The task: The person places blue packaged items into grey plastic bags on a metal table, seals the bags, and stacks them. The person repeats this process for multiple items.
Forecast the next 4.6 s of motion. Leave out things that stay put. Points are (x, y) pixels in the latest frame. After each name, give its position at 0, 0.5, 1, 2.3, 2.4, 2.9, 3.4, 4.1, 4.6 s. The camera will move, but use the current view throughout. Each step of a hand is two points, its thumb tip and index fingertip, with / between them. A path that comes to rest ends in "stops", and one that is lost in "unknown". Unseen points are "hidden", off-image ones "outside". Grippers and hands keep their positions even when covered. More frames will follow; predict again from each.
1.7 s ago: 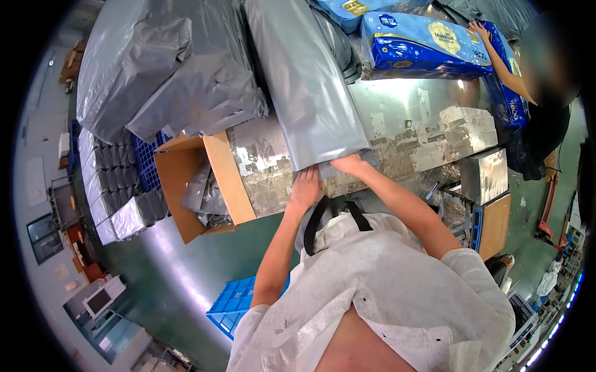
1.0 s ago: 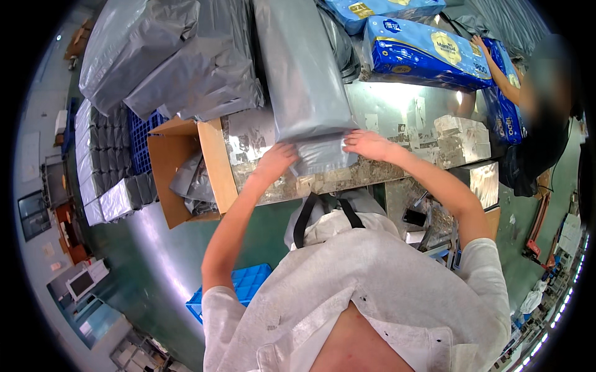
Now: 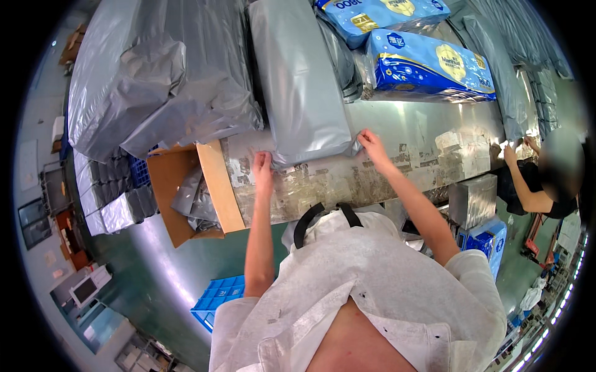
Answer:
grey plastic mailer bag: (300, 82) (301, 76) (297, 69) (111, 10) (116, 16) (93, 35) (81, 46) stops
blue tissue pack: (433, 65) (433, 65) (433, 65) (433, 65) (433, 65) (433, 65) (438, 65) (398, 89) (347, 70)
left hand: (269, 154)/(270, 156) (294, 150)/(275, 139) (278, 129)/(276, 128) unknown
right hand: (359, 135)/(359, 139) (347, 137)/(359, 124) (341, 122)/(341, 111) unknown

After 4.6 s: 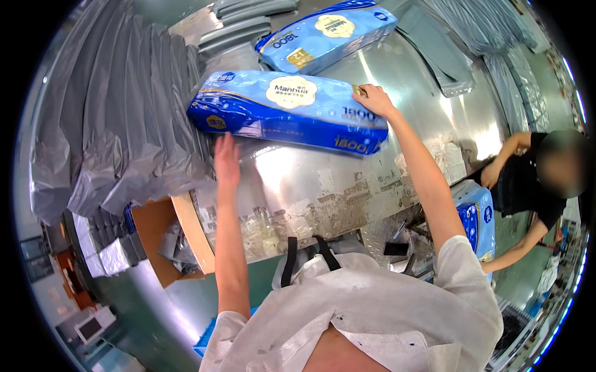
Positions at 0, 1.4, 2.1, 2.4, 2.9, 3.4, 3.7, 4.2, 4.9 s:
blue tissue pack: (291, 110) (166, 255) (266, 180) (265, 182) (270, 199) stops
grey plastic mailer bag: (233, 58) (233, 58) (233, 58) (233, 58) (233, 58) (239, 82) (241, 84) (237, 87) (243, 96)
left hand: (229, 148)/(225, 137) (148, 239)/(164, 236) (262, 268)/(263, 264) (243, 205)/(242, 197) (238, 219)/(238, 214) (217, 124)/(219, 123) (222, 135)/(225, 120) (222, 125)/(222, 122) (219, 148)/(215, 144)
right hand: (352, 95)/(359, 86) (266, 212)/(259, 211) (331, 245)/(331, 242) (295, 191)/(299, 179) (310, 179)/(312, 173) (284, 110)/(279, 102) (284, 109)/(279, 102) (283, 105)/(282, 101) (288, 124)/(291, 117)

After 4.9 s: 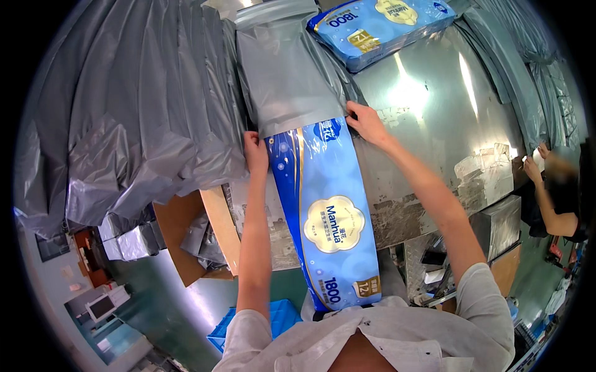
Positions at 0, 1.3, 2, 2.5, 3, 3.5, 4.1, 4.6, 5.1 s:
blue tissue pack: (326, 212) (326, 212) (336, 251) hidden hidden hidden hidden hidden hidden
grey plastic mailer bag: (293, 79) (312, 159) (298, 165) (285, 172) (307, 191) (311, 186) (317, 171) (323, 177) (320, 176)
left hand: (261, 138)/(258, 133) (308, 264)/(308, 258) (307, 248)/(302, 248) (303, 244)/(302, 246) (297, 254)/(296, 251) (303, 257)/(303, 259) (375, 228)/(376, 231) (377, 241)/(371, 241) (372, 237)/(367, 233)
right hand: (348, 118)/(351, 110) (382, 250)/(383, 247) (366, 247)/(371, 247) (328, 220)/(332, 213) (293, 245)/(300, 252) (333, 252)/(337, 249) (378, 223)/(376, 225) (379, 225)/(376, 227) (381, 230)/(378, 229)

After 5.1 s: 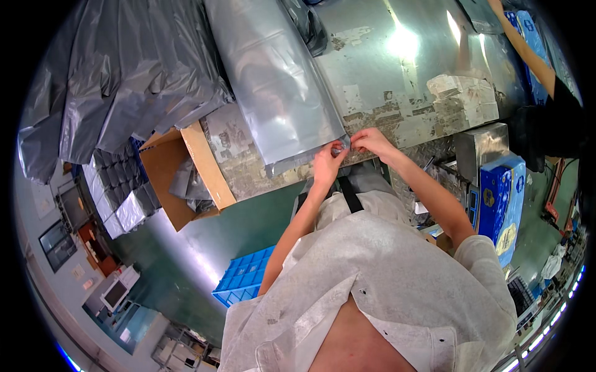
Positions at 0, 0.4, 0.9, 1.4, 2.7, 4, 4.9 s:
grey plastic mailer bag: (275, 82) (275, 83) (274, 84) (276, 86) (298, 67) (274, 63) (266, 66)
left hand: (345, 150)/(341, 147) (351, 151)/(346, 150) (352, 149)/(347, 149) (349, 142)/(353, 147) (214, 191)/(214, 192) (299, 166)/(290, 149) (278, 149)/(286, 141)
right hand: (354, 143)/(352, 143) (353, 142)/(353, 146) (353, 139)/(353, 141) (353, 140)/(351, 142) (369, 135)/(374, 135) (312, 146)/(314, 143) (324, 140)/(312, 136)

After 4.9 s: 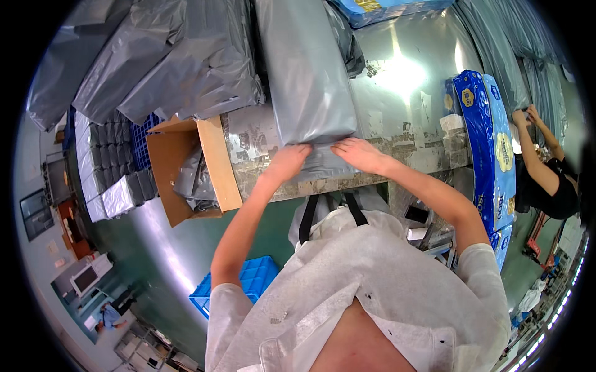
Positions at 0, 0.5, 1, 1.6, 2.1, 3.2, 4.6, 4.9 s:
blue tissue pack: (391, 9) (391, 9) (391, 9) (391, 9) (391, 9) (391, 9) outside outside
grey plastic mailer bag: (305, 76) (308, 80) (307, 72) (302, 69) (301, 56) hidden (66, 63) (66, 63)
left hand: (302, 159)/(309, 152) (278, 170)/(284, 163) (270, 140)/(274, 141) (290, 135)/(268, 127) (282, 112)/(281, 107) unknown
right hand: (347, 157)/(336, 152) (373, 154)/(365, 149) (368, 126)/(365, 125) (357, 128)/(373, 114) (342, 106)/(345, 96) unknown

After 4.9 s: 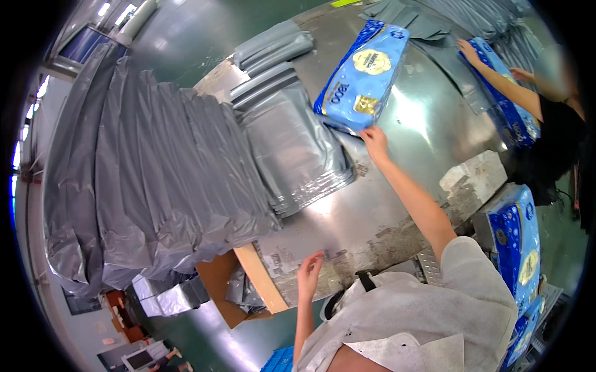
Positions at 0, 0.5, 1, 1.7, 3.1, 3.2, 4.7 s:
blue tissue pack: (363, 76) (422, 169) (410, 189) (334, 244) (337, 240) stops
grey plastic mailer bag: (296, 144) (296, 144) (296, 144) (296, 144) (290, 140) (290, 140) (283, 139)
left hand: (320, 261)/(320, 254) (381, 197)/(381, 191) (389, 203)/(378, 182) (336, 289)/(321, 275) (273, 173)/(270, 171) (273, 172)/(270, 170) (288, 205)/(285, 197)
right hand: (362, 134)/(365, 134) (460, 211)/(454, 210) (436, 207)/(434, 195) (374, 280)/(373, 254) (328, 148)/(330, 145) (329, 147)/(332, 144) (343, 174)/(343, 174)

